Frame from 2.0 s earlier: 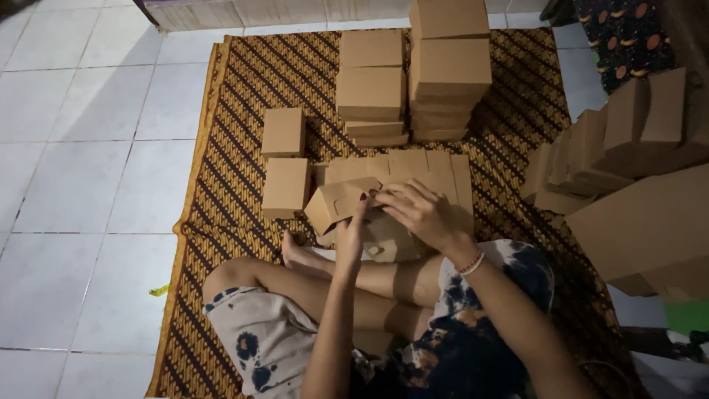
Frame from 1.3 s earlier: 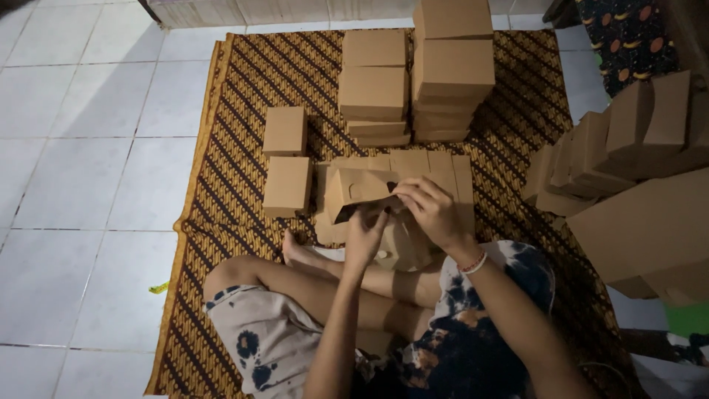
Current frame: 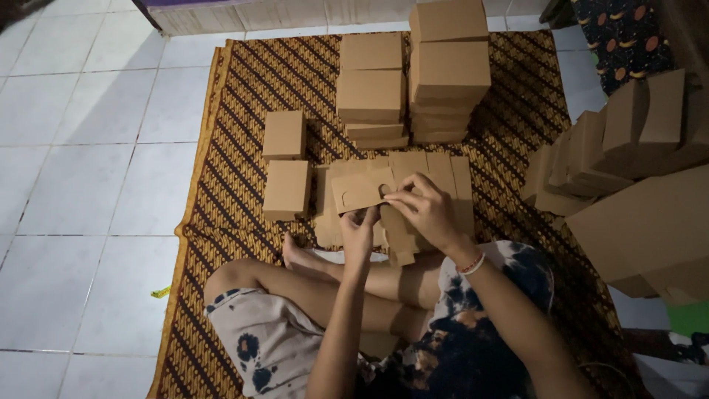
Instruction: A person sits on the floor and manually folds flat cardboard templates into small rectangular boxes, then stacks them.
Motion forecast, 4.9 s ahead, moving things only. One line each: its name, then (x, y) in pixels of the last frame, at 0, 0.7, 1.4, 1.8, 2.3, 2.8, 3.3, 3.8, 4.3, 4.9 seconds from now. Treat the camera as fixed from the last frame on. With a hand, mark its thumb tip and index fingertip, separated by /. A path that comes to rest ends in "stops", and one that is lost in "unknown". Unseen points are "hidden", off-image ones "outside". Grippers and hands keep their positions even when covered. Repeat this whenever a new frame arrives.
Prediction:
brown cardboard box: (371, 202) (358, 200) (341, 185) (363, 181) (406, 190) (405, 156) (408, 151) (406, 151) (389, 162) (364, 185)
left hand: (377, 206)/(380, 209) (352, 199)/(348, 199) (312, 210)/(317, 205) (329, 210)/(335, 202) (338, 210)/(354, 198) (413, 235)/(393, 198) (412, 224)/(400, 210) (400, 214)/(390, 183) (382, 230)/(313, 170) (398, 223)/(348, 167)
right hand: (390, 200)/(393, 199) (396, 197)/(391, 188) (407, 201)/(403, 150) (412, 184)/(430, 134) (449, 156)/(448, 130) (463, 153)/(473, 127) (463, 155)/(473, 126) (458, 158)/(470, 130) (444, 164)/(454, 141) (407, 193)/(395, 169)

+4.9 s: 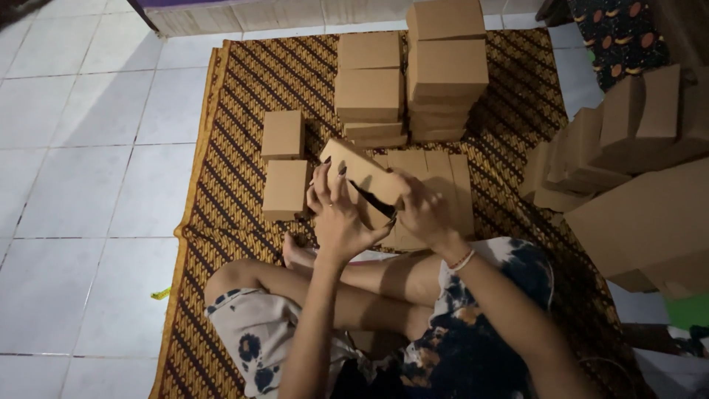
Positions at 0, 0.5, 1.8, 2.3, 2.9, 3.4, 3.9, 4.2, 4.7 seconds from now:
brown cardboard box: (362, 184) (360, 182) (361, 177) (369, 181) (359, 182) (358, 184) (356, 182) (352, 181) (334, 184)
left hand: (397, 223)/(346, 166) (391, 218)/(336, 161) (381, 201)/(350, 187) (375, 195)/(352, 190) (367, 192)/(347, 187) (363, 189)/(346, 186) (354, 198)/(324, 196) (294, 188)/(287, 182) (316, 200)/(294, 185)
right hand: (405, 192)/(394, 169) (403, 198)/(390, 167) (407, 198)/(406, 162) (414, 191)/(414, 158) (407, 199)/(397, 166) (404, 204)/(391, 170) (380, 212)/(384, 176) (394, 201)/(377, 199) (372, 202)/(383, 178)

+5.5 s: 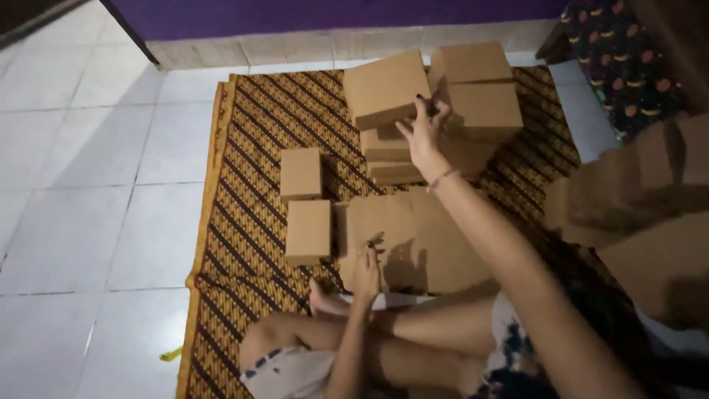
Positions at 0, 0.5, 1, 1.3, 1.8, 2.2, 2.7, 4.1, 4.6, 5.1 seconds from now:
brown cardboard box: (387, 89) (404, 85) stops
brown cardboard box template: (412, 239) (412, 239) (412, 239) (412, 239) (412, 239) (421, 238) (428, 234) (399, 261) (453, 273) (435, 266)
left hand: (371, 241)/(383, 236) (376, 241)/(393, 240) (382, 245)/(396, 238) (383, 241)/(398, 248) (372, 249)/(357, 251) (369, 254)/(353, 252) (367, 253)/(355, 249) (394, 276)/(387, 256) (411, 297)/(416, 267) (423, 258)/(409, 289)
right hand: (419, 95)/(434, 100) (433, 85)/(442, 95) (414, 90)/(438, 91) (407, 135)/(438, 118) (487, 244)/(493, 240) (468, 239)/(479, 236) (476, 224)/(489, 223) (449, 233)/(443, 205) (475, 234)/(472, 218) (457, 237)/(462, 235)

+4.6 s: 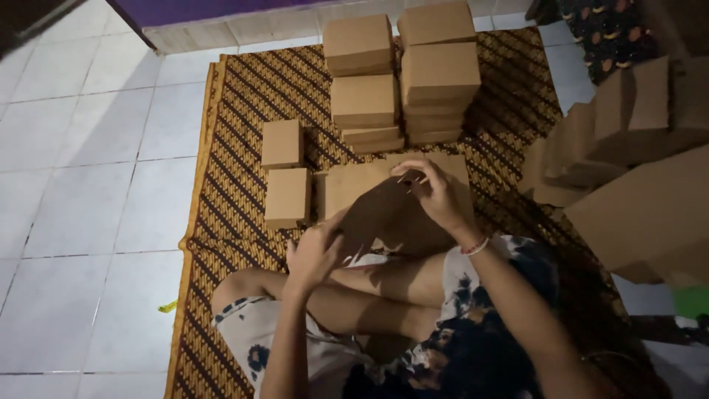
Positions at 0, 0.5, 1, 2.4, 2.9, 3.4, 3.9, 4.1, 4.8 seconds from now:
brown cardboard box template: (374, 213) (368, 210) (370, 217) (364, 197) (360, 195) (357, 196) (361, 199) (367, 191) (369, 199)
left hand: (342, 237)/(351, 213) (350, 201)/(343, 232) (337, 213)/(342, 221) (389, 214)/(382, 189) (387, 213)/(377, 189) (398, 217)/(388, 187) (371, 202)/(380, 197) (316, 200)/(331, 196) (406, 225)/(399, 212)
right hand: (409, 181)/(402, 165) (404, 188)/(406, 186) (394, 196)/(392, 196) (396, 189)/(403, 192) (397, 188)/(399, 187) (396, 193)/(400, 192) (411, 182)/(414, 183) (428, 169)/(428, 171) (394, 203)/(394, 184)

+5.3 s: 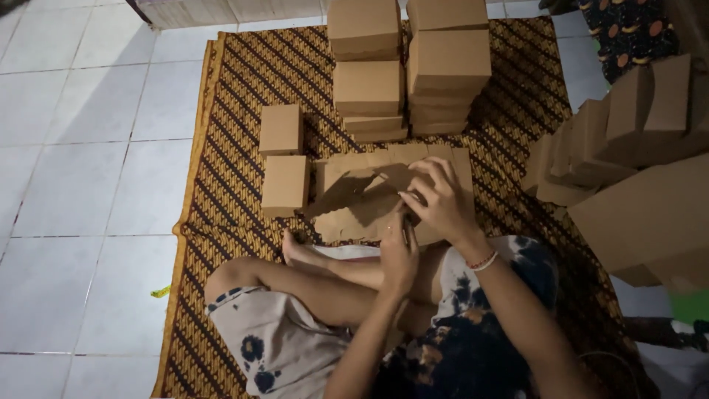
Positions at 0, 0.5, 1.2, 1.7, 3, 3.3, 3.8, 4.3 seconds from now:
left hand: (411, 224)/(409, 207) (413, 209)/(417, 213) (402, 193)/(408, 194) (401, 194)/(405, 196) (386, 187)/(394, 192) (399, 193)/(402, 204) (410, 202)/(409, 216) (365, 190)/(368, 210)
right hand: (401, 191)/(413, 191) (410, 183)/(426, 187) (406, 187)/(421, 192) (405, 190)/(420, 194) (406, 195)/(415, 194) (405, 205)/(404, 188) (415, 206)/(405, 201) (403, 202)/(400, 200)

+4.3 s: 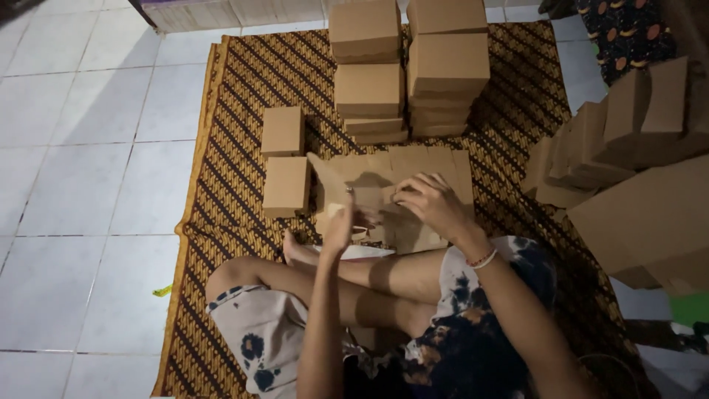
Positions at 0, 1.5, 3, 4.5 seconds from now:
brown cardboard box template: (366, 199) (370, 199) (362, 199) (372, 183)
left hand: (364, 190)/(367, 210) (402, 191)/(391, 194) (377, 185)/(375, 186) (364, 207)/(362, 194)
right hand: (402, 202)/(400, 200) (406, 183)/(410, 184) (388, 201)/(382, 195) (429, 167)/(435, 175)

